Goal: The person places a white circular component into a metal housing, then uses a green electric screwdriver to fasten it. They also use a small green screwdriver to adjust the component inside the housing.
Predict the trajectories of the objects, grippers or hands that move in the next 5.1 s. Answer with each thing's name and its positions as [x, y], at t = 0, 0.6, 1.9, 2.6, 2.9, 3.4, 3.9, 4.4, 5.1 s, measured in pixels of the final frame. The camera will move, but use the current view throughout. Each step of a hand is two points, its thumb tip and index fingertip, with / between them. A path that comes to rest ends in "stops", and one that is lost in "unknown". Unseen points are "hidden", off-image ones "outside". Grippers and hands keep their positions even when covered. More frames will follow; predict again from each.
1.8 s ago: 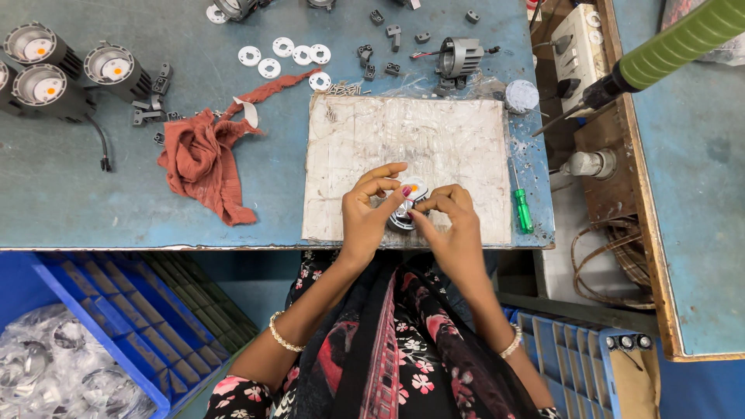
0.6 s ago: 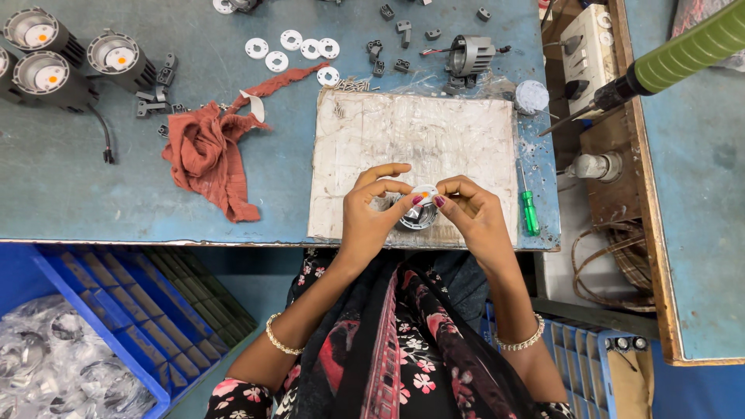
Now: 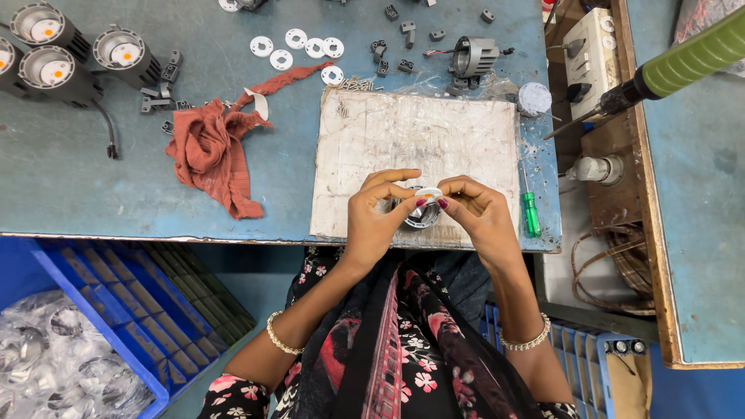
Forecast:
white round LED disc: [427, 196] [429, 193] [430, 191] [421, 232] [420, 231] [420, 230] [420, 229] [421, 232] [419, 212]
left hand: [418, 203]/[418, 198] [417, 201]/[416, 195] [421, 200]/[417, 191] [397, 232]/[409, 226] [399, 231]/[407, 226] [405, 232]/[405, 226] [405, 233]/[405, 225] [405, 234]/[407, 226] [407, 221]/[406, 208]
right hand: [441, 203]/[438, 195] [439, 200]/[437, 195] [439, 200]/[441, 192] [433, 235]/[438, 230] [434, 232]/[436, 227] [432, 234]/[436, 224] [432, 234]/[436, 224] [434, 232]/[434, 224] [430, 217]/[427, 208]

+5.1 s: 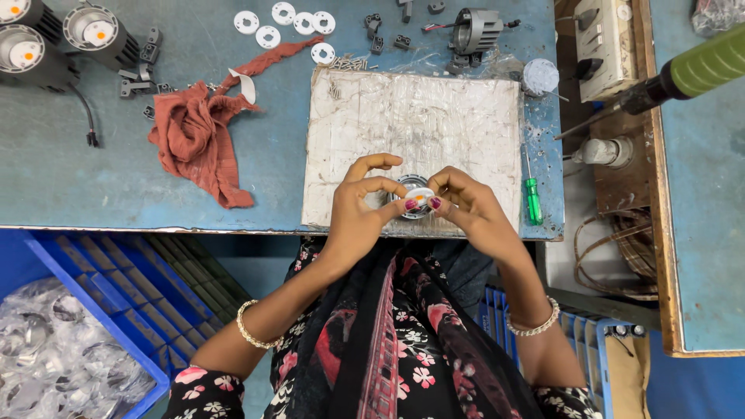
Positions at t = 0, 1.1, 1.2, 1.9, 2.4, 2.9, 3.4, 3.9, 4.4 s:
white round LED disc: [419, 199] [432, 197] [437, 201] [422, 204] [416, 205] [411, 203] stops
left hand: [406, 208]/[406, 195] [429, 228]/[392, 167] [435, 230]/[400, 173] [426, 227]/[394, 191] [423, 227]/[393, 187] [329, 184]/[299, 150] [193, 156]/[186, 154] [347, 216]/[325, 179] [396, 234]/[411, 223]
right hand: [431, 203]/[428, 195] [445, 207]/[440, 197] [451, 210]/[445, 197] [436, 211]/[433, 201] [430, 209]/[427, 201] stops

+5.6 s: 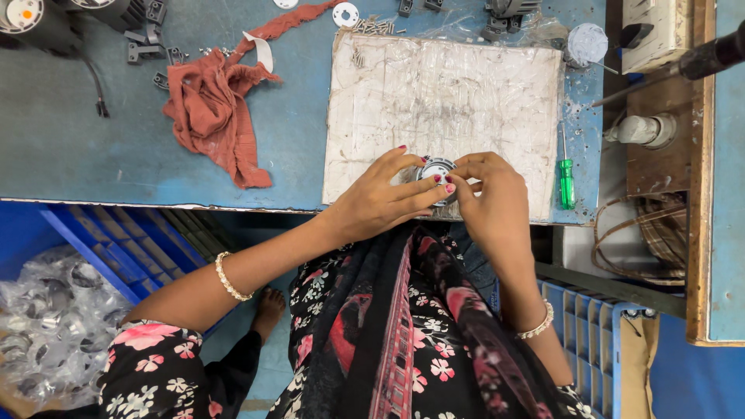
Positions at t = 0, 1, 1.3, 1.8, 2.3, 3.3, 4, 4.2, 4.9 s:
white round LED disc: [435, 176] [437, 172] [436, 173] [435, 175] [437, 182] [420, 168] [432, 199] [430, 213] [431, 199]
grey metal lamp housing: [435, 183] [435, 181] [434, 181] [436, 181] [437, 186] [420, 175] [428, 202] [429, 216] [431, 203]
left hand: [421, 211]/[446, 190] [425, 212]/[449, 177] [425, 214]/[448, 180] [422, 214]/[451, 190] [416, 224]/[445, 193] [424, 205]/[401, 144] [424, 231]/[429, 195] [415, 234]/[428, 225] [422, 227]/[448, 206]
right hand: [456, 178]/[451, 173] [452, 182]/[439, 164] [451, 182]/[438, 164] [445, 182]/[437, 168] [472, 211]/[466, 202] [430, 228]/[440, 211] [417, 241]/[409, 242] [419, 240]/[414, 238] [435, 234]/[438, 226]

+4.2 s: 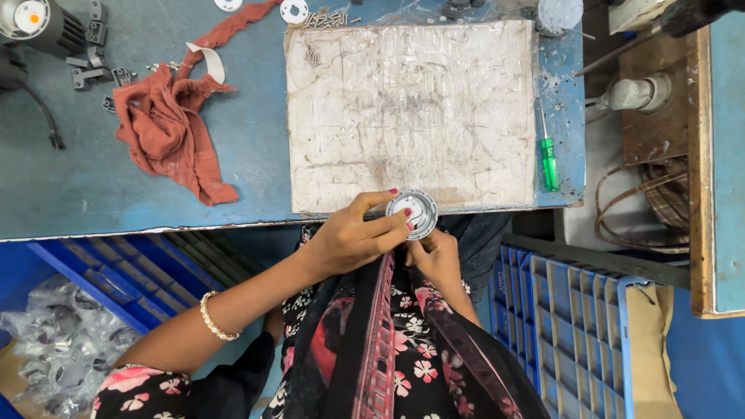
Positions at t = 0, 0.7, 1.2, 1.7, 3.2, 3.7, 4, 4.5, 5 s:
white round LED disc: [409, 213] [406, 200] [408, 199] [410, 201] [404, 197] [403, 196] [403, 198] [400, 197] [396, 198]
left hand: [397, 235]/[406, 227] [401, 229]/[423, 206] [405, 225]/[439, 209] [404, 223]/[437, 202] [401, 219]/[430, 181] [397, 218]/[425, 180] [396, 221]/[422, 183] [395, 222]/[416, 186] [394, 221]/[415, 189]
right hand: [409, 237]/[404, 235] [421, 231]/[423, 222] [419, 244]/[424, 210] [419, 240]/[419, 212] [421, 238]/[418, 215] [418, 235]/[413, 214] [419, 238]/[413, 217] [423, 236]/[414, 213] [424, 235]/[417, 210]

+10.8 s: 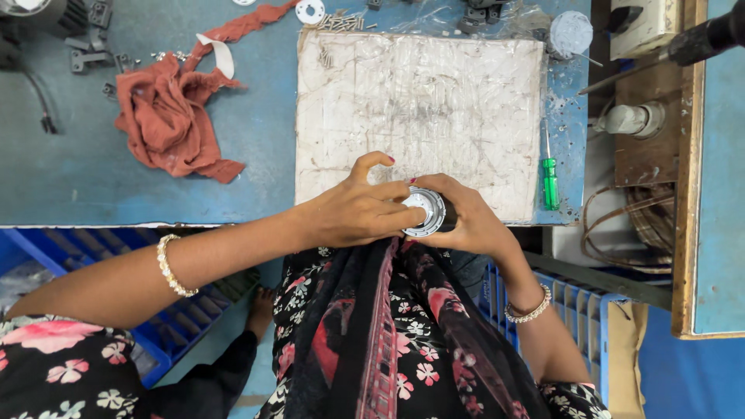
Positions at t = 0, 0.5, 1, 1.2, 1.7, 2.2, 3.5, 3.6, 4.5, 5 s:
white round LED disc: [418, 209] [417, 208] [415, 199] [414, 195] [418, 196] [419, 191] stops
grey metal lamp housing: [427, 212] [427, 212] [425, 202] [424, 199] [422, 197] [422, 193] stops
green electric screwdriver: [708, 40] [708, 40] [708, 40] [708, 40] [708, 40] [708, 40] [697, 76] [674, 78] [653, 56] [714, 60]
left hand: [401, 229]/[421, 219] [396, 224]/[420, 218] [398, 221]/[419, 206] [398, 233]/[418, 204] [401, 224]/[423, 203] [402, 221]/[425, 198] stops
right hand: [416, 240]/[415, 184] [415, 240]/[415, 184] [417, 228]/[412, 174] [417, 225]/[414, 169] [445, 191]/[429, 154] [503, 106]/[500, 98] outside/[652, 56] outside/[610, 73] outside/[540, 105] outside/[700, 53]

